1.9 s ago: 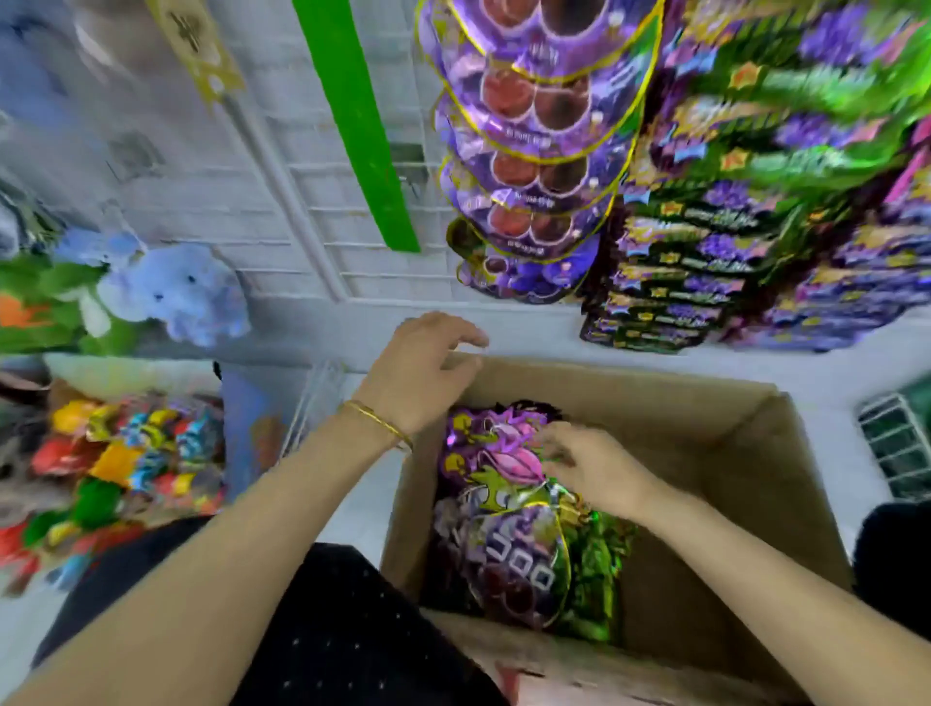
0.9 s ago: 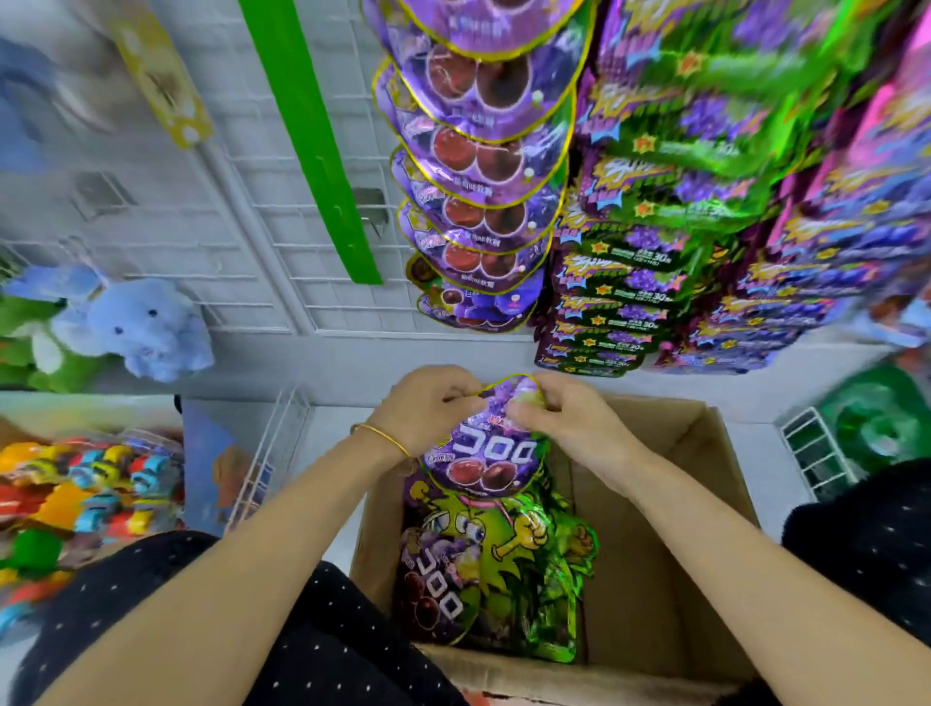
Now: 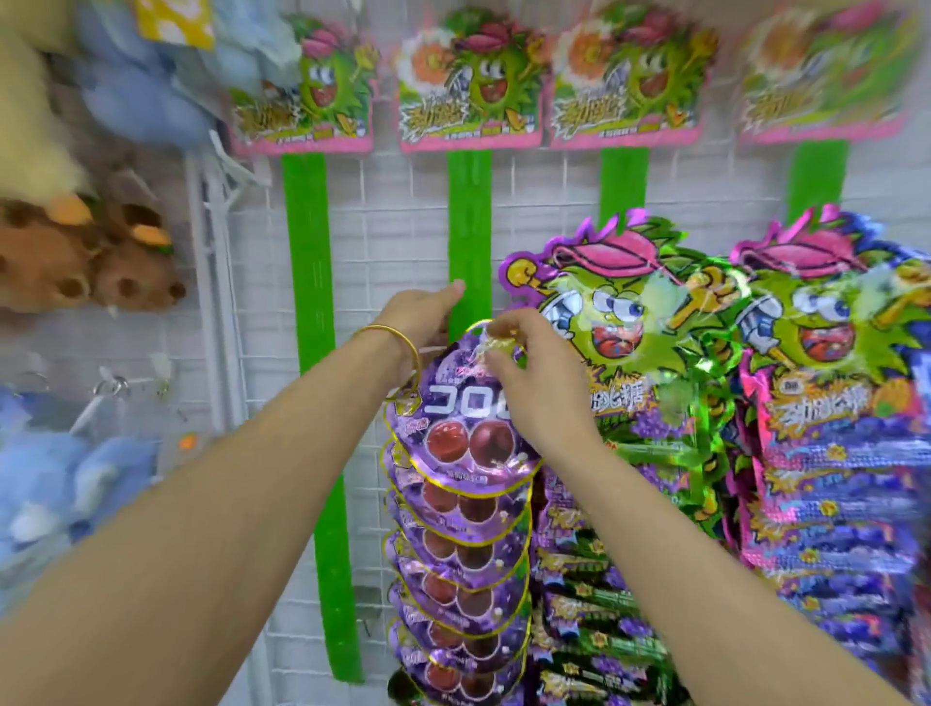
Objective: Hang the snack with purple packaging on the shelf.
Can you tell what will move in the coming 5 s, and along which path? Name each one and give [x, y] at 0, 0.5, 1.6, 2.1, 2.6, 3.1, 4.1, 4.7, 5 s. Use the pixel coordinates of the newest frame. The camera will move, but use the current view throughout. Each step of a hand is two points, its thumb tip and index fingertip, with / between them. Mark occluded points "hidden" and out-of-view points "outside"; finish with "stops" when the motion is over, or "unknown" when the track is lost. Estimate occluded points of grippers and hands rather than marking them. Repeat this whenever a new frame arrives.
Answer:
purple grape gummy pouch: [465, 415] [464, 394] hidden hidden hidden [461, 437] stops
purple grape gummy pouch: outside outside outside outside outside [521, 535] [469, 354] [462, 360] [466, 395]
left hand: [464, 280]/[463, 308] [466, 282]/[462, 310] outside outside outside [445, 378]/[434, 368] [462, 239]/[463, 271] [417, 424]/[413, 383] outside
right hand: [487, 348]/[488, 326] [480, 324]/[482, 306] outside outside outside [527, 475]/[536, 428] [481, 298]/[482, 269] [518, 412]/[505, 373] outside

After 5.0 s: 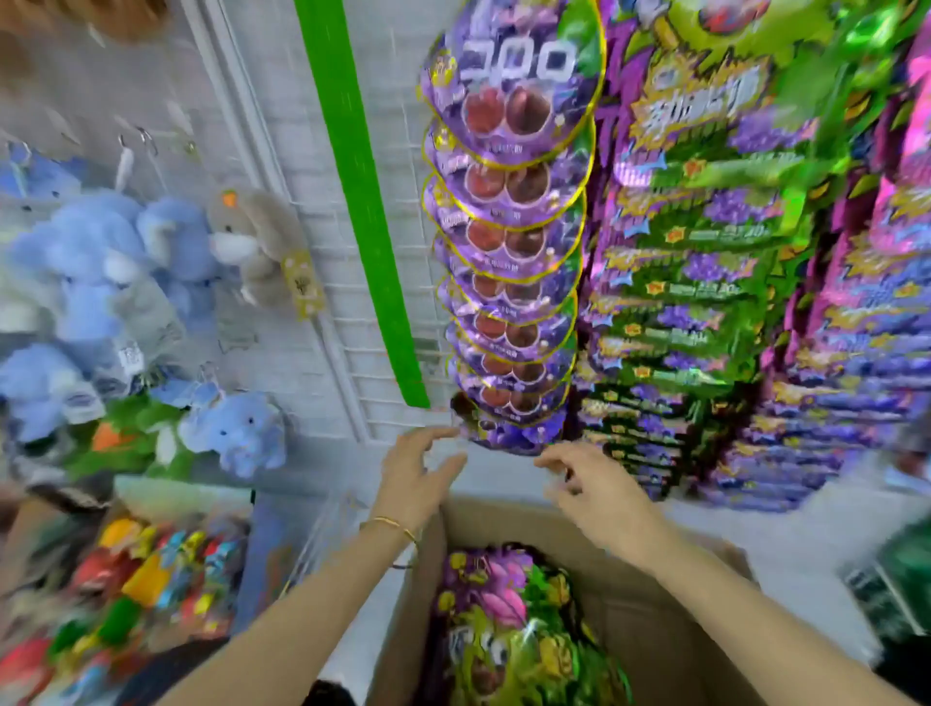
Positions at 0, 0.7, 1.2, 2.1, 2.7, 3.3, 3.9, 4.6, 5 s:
green and purple cartoon candy pack: [495, 662] [464, 688] [418, 657] [358, 422] [395, 455] [377, 450] [365, 452] [398, 444] [392, 451]
left hand: [472, 454]/[466, 433] [395, 547]/[421, 495] [392, 558]/[401, 507] [375, 393]/[369, 380] [414, 378]/[401, 377] [393, 381]/[400, 379] [376, 407]/[378, 394] [370, 413]/[368, 379] [375, 404]/[367, 368]
right hand: [545, 484]/[532, 462] [502, 651]/[524, 617] [480, 618]/[476, 606] [398, 398]/[399, 396] [416, 419]/[422, 429] [405, 397]/[422, 410] [433, 476]/[437, 434] [458, 594]/[468, 574] [468, 574]/[470, 549]

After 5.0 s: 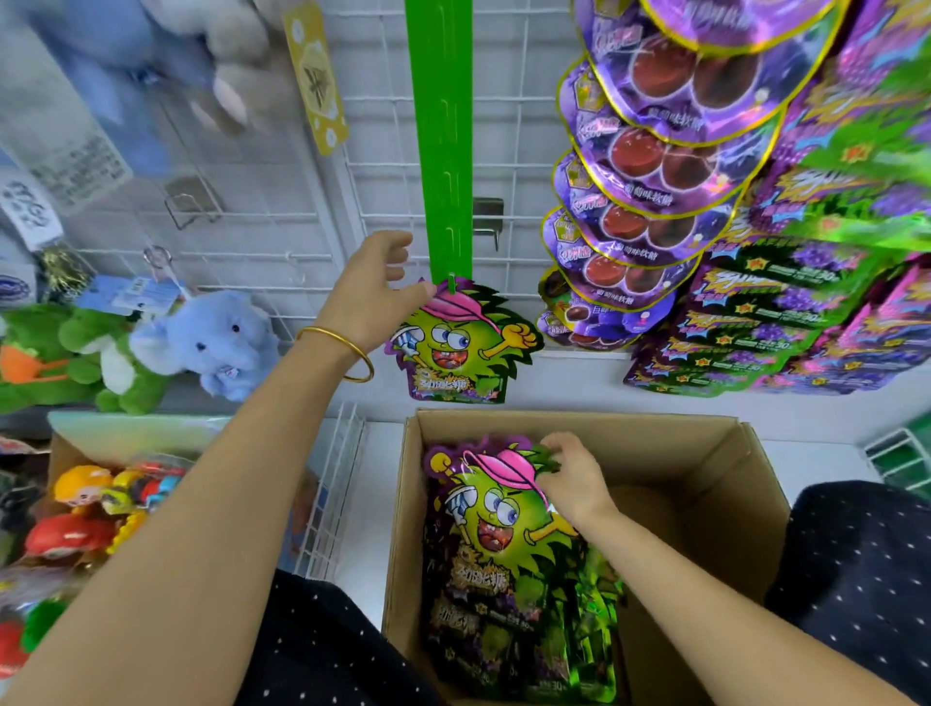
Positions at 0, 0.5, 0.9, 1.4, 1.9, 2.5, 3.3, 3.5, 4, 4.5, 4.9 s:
green and purple cartoon candy pack: [498, 521] [492, 357] [456, 322] [446, 314] [445, 316] [449, 308] [424, 255] hidden hidden hidden hidden
green and purple cartoon candy pack: hidden [480, 556] [480, 556] [480, 556] [480, 556] [480, 552] [472, 316] [450, 275] [446, 264] [437, 292] [443, 264]
left hand: [431, 281]/[408, 231] [449, 202]/[446, 193] [456, 196]/[426, 230] [447, 196]/[427, 240] [423, 275]/[411, 214] [415, 309]/[405, 252] [439, 164]/[436, 147] [440, 143]/[432, 192] [438, 126]/[444, 163] [433, 126]/[430, 165] [435, 130]/[438, 187]
right hand: [540, 475]/[536, 449] [510, 307]/[522, 313] [476, 225]/[497, 232] [465, 247]/[488, 251] [514, 319]/[511, 276] [520, 510]/[532, 503] [499, 262]/[506, 249] [483, 201]/[496, 196] [480, 172]/[494, 168] [472, 207]/[489, 206] [456, 162]/[481, 177]

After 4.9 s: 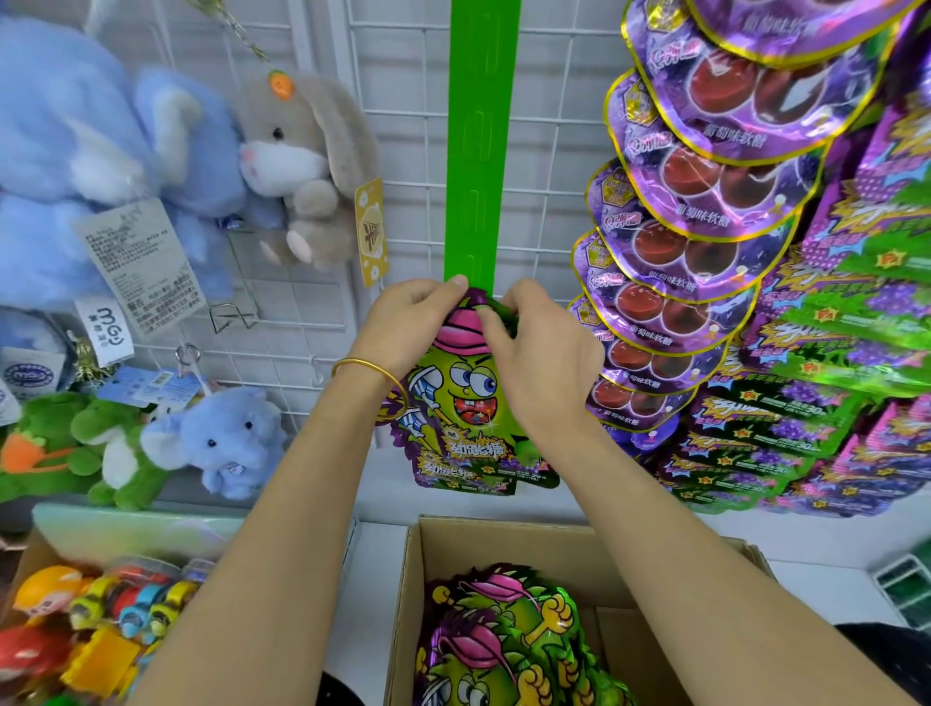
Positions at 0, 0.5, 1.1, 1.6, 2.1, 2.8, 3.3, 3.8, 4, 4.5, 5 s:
green and purple cartoon candy pack: [473, 393] [467, 411] [478, 396] [466, 411] [457, 406] [481, 402] [481, 402] [481, 402] [481, 402] hidden hidden
green and purple cartoon candy pack: [473, 674] [473, 674] [473, 674] [473, 674] [473, 674] outside [491, 664] [528, 548] [520, 512] [477, 371] [476, 349]
left hand: [466, 272]/[467, 319] [463, 268]/[464, 296] [469, 269]/[471, 306] [458, 302]/[470, 314] [420, 344]/[458, 311] [436, 472]/[459, 442] [474, 484]/[488, 459] [516, 484]/[497, 483] [509, 446]/[486, 450] [469, 225]/[467, 238] [475, 205]/[455, 238]
right hand: [483, 300]/[504, 312] [485, 313]/[505, 324] [485, 294]/[506, 303] [481, 323]/[505, 332] [491, 338]/[503, 326] [537, 652]/[548, 635] [538, 622]/[545, 609] [589, 504]/[585, 476] [522, 435]/[522, 409] [492, 271]/[505, 275] [490, 245]/[513, 249]

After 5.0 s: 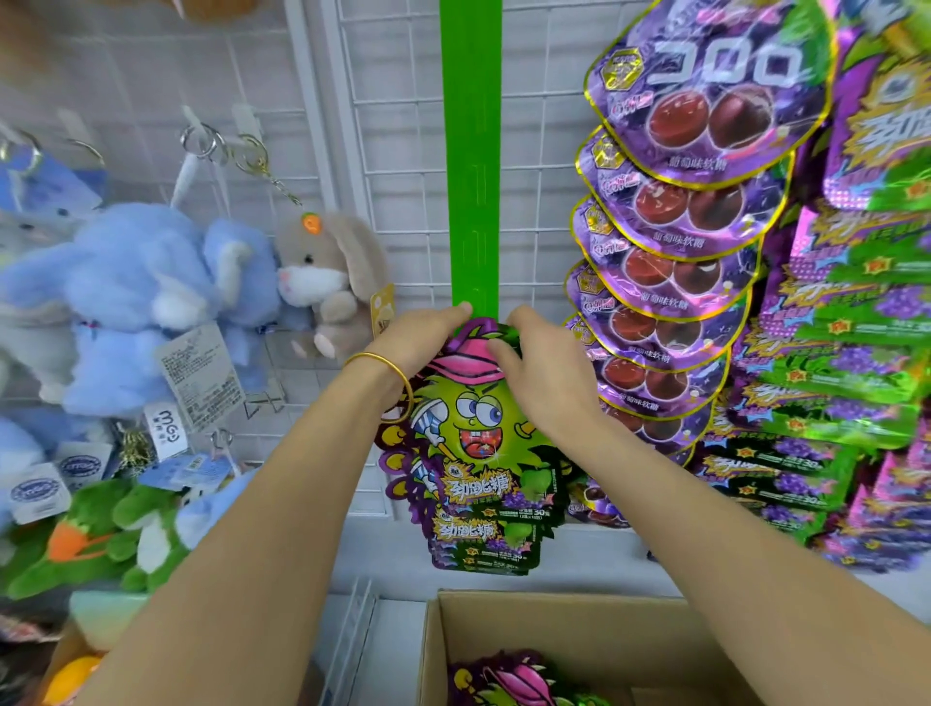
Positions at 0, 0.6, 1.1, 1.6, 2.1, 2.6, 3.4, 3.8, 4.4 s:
green and purple cartoon candy pack: [509, 689] [509, 689] [509, 689] [509, 689] outside outside [547, 592] [505, 427] [485, 379]
left hand: [472, 301]/[457, 325] [471, 298]/[469, 323] [465, 312]/[459, 345] [450, 465]/[460, 420] [483, 517]/[498, 504] [487, 515]/[501, 503] [494, 528]/[491, 522] [473, 260]/[459, 271] [478, 248]/[470, 276]
right hand: [487, 332]/[508, 333] [496, 324]/[508, 323] [485, 360]/[505, 351] [555, 485]/[548, 457] [548, 695]/[571, 663] outside/[548, 688] [558, 516]/[573, 526] [498, 327]/[502, 313] [500, 276]/[512, 276]

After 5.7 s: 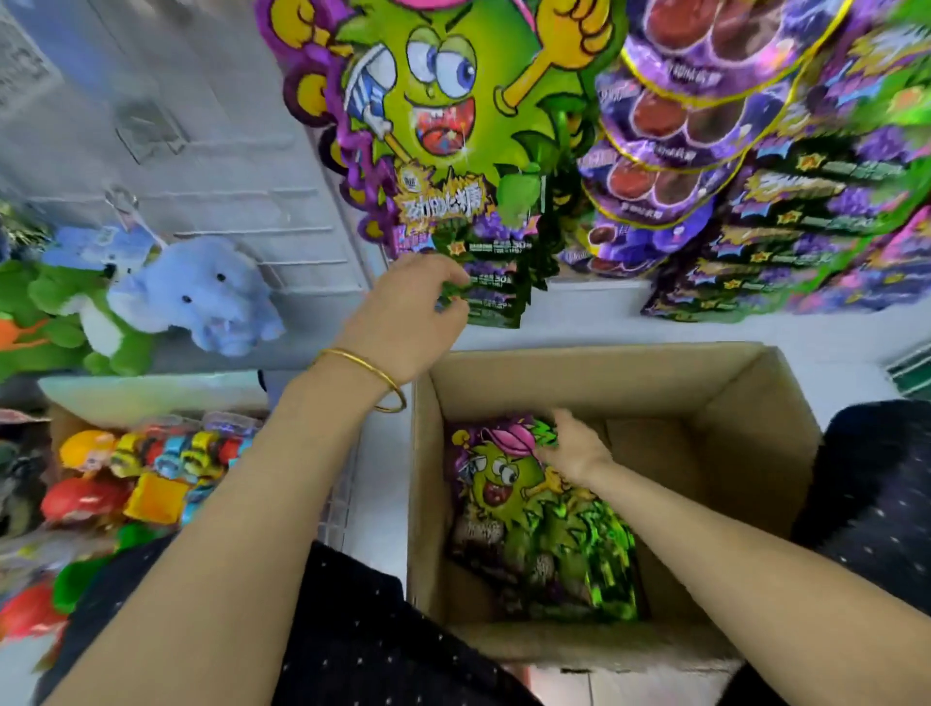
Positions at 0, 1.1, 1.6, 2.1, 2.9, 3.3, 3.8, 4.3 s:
green and purple cartoon candy pack: [502, 485] [540, 391] [464, 46] outside [430, 7] [429, 31] stops
green and purple cartoon candy pack: hidden [574, 538] hidden hidden hidden [534, 513] [525, 513] [541, 419]
left hand: [461, 295]/[469, 271] [519, 318]/[529, 292] outside outside outside [489, 290]/[500, 253] [496, 289]/[510, 272] [509, 363]/[500, 344]
right hand: [536, 447]/[551, 412] [555, 301]/[554, 304] outside outside outside [573, 442]/[576, 426] [555, 460]/[561, 447] [590, 368]/[581, 350]

